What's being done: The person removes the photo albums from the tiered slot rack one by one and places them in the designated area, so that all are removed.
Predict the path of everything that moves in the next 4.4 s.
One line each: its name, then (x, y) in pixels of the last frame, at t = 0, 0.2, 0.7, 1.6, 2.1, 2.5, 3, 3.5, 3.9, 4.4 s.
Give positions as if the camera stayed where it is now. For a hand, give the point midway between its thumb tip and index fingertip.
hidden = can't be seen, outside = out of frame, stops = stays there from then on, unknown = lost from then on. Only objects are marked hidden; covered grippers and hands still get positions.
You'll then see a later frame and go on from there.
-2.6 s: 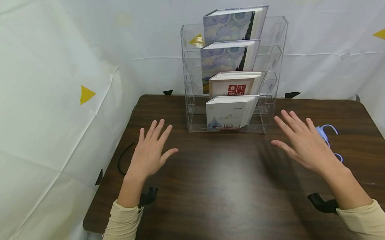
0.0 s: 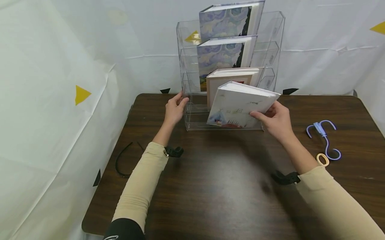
white photo album with tent illustration: (240, 107) (257, 113) (281, 162) (281, 167) stops
beige photo album with red Chinese characters: (229, 78) (229, 78) (229, 78) (229, 78) (229, 78) (229, 78) (229, 78) (229, 91) (230, 92) (242, 89)
right hand: (253, 109) (270, 116) (290, 154) (296, 157) (296, 159) (286, 141) (255, 93) (246, 89) (243, 90) (254, 90)

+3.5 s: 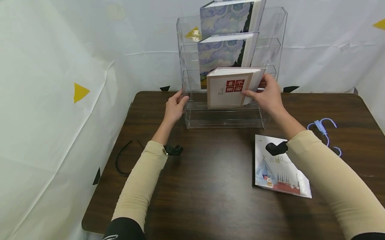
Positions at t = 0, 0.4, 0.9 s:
beige photo album with red Chinese characters: (232, 89) (233, 89) (247, 87)
right hand: (247, 86) (244, 88) (256, 88)

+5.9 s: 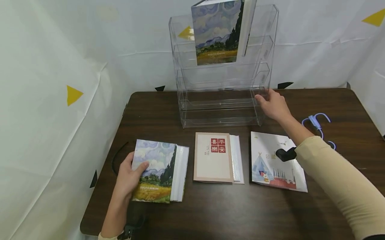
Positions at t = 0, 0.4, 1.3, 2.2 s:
photo album with Van Gogh landscape cover: (159, 171) (164, 185) (169, 186) (169, 186)
left hand: (149, 153) (152, 169) (162, 130) (206, 41)

